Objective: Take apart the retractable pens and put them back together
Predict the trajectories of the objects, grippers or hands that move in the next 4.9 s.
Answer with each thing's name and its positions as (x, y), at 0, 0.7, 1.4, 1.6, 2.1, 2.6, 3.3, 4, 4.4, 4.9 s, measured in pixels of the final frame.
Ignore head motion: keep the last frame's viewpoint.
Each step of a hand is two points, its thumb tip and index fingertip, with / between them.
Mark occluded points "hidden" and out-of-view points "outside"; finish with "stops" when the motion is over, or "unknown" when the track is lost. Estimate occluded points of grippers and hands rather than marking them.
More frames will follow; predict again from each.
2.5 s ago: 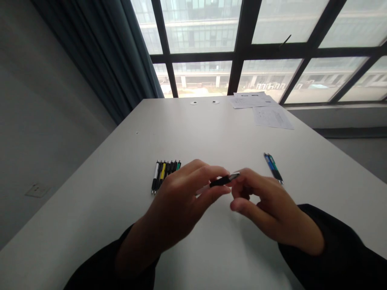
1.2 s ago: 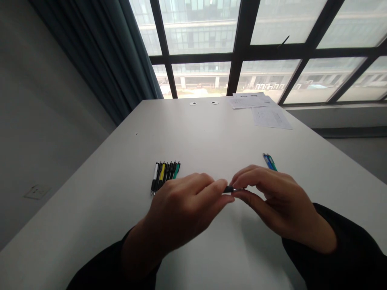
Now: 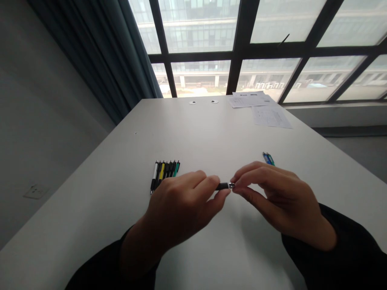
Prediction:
silver pen tip cone: (233, 185) (237, 188) (238, 187) (238, 187) (231, 188) (234, 195) stops
small pen spring: hidden hidden hidden hidden hidden hidden (233, 192) hidden hidden (244, 199)
left hand: (223, 191)/(217, 187) (231, 194)/(213, 196) (226, 195)/(222, 189) (224, 191)/(220, 190) (215, 188)/(214, 193) (218, 188)/(216, 190) (233, 199)/(213, 202) (223, 188)/(210, 198) stops
right hand: (241, 192)/(237, 193) (244, 194)/(240, 193) (248, 192)/(244, 195) (246, 196)/(243, 192) (234, 189)/(231, 193) (235, 198)/(232, 197) (239, 199)/(233, 194) (246, 192)/(251, 197) (244, 197)/(248, 204) (240, 193)/(248, 203)

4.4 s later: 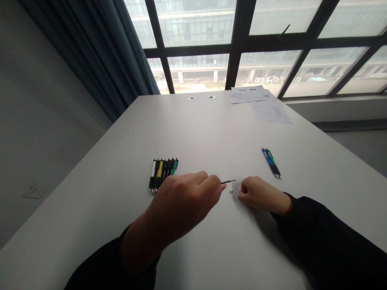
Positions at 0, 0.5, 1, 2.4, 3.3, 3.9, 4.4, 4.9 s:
thin ink refill: (227, 182) (226, 181) (240, 195) (257, 202) stops
left hand: (219, 186)/(207, 196) (219, 187)/(207, 196) (237, 200)/(229, 217) (227, 189)/(223, 186) (217, 172)/(210, 182) (218, 176)/(211, 184) (219, 178)/(212, 186) (228, 197)/(216, 197)
right hand: (242, 194)/(246, 201) (238, 190)/(246, 200) (244, 203)/(239, 197) (248, 180)/(261, 190) stops

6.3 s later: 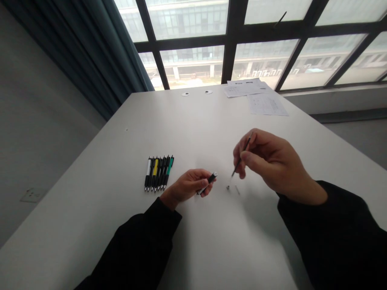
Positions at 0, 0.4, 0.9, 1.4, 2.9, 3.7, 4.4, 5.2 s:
white pen with black grip: (206, 184) (205, 184) (204, 183) (203, 185) (205, 188) (205, 188) (205, 190) (200, 194)
silver pen tip cone: (228, 188) (228, 188) (228, 188) (228, 188) (228, 188) (228, 188) (228, 185) (221, 169)
small pen spring: (238, 190) (238, 190) (238, 190) (238, 190) (216, 169) (214, 171) (214, 172) hidden
thin ink refill: (241, 156) (229, 156) (214, 170) (211, 176) hidden hidden hidden hidden
right hand: (241, 158)/(251, 159) (230, 157)/(237, 160) (215, 177)/(214, 176) (213, 177)/(213, 181) (216, 169)/(214, 167) (212, 175)/(213, 175) (227, 189)/(223, 194) (219, 171)/(216, 169)

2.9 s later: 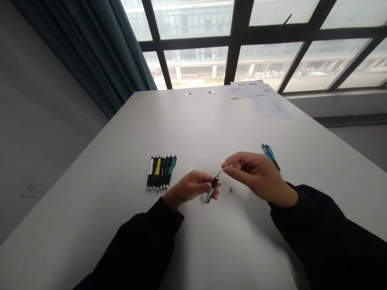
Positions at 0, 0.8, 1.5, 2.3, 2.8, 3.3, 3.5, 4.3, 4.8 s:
white pen with black grip: (212, 189) (211, 190) (212, 191) (207, 195) (206, 195) (208, 195) stops
silver pen tip cone: (231, 189) (231, 189) (232, 187) (225, 171) (225, 173) (225, 176) (226, 176) (228, 179) (229, 180)
left hand: (212, 186)/(220, 184) (212, 186)/(219, 186) (213, 187)/(219, 187) (211, 187)/(218, 189) (211, 187)/(217, 190) (214, 188)/(219, 191) (216, 190)/(220, 193) stops
right hand: (225, 170)/(223, 168) (221, 176)/(221, 177) (233, 191)/(228, 196) (228, 173)/(225, 170) (228, 175)/(223, 172) (227, 177)/(223, 176) (224, 177)/(226, 180) (224, 181)/(232, 186) (224, 175)/(234, 186)

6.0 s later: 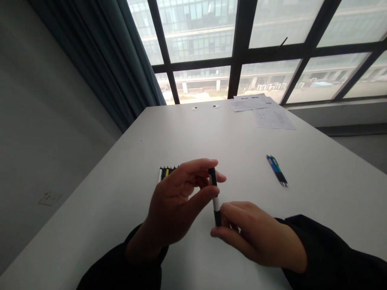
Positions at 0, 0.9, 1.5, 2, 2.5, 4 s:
white pen with black grip: (215, 198) (220, 179) (226, 184) (276, 167) (280, 166) (281, 165)
left hand: (216, 190)/(216, 163) (221, 169)/(212, 150) (225, 175)/(214, 160) (232, 180)/(228, 178) (233, 181)/(229, 182) (234, 182)/(231, 186)
right hand: (214, 233)/(230, 235) (224, 210)/(231, 218) (236, 204)/(239, 209) (283, 184)/(286, 189) (285, 182)/(288, 187) (283, 175)/(290, 177)

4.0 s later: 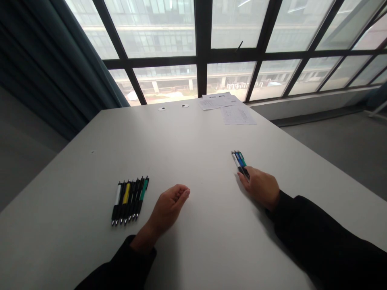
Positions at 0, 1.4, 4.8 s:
white pen with black grip: (237, 164) (212, 184) (212, 184)
green pen with black grip: (141, 197) (143, 191) (192, 196)
left hand: (190, 192)/(189, 196) (139, 197)/(135, 190) (9, 274)/outside
right hand: (239, 173)/(246, 173) (224, 196)/(228, 198) unknown

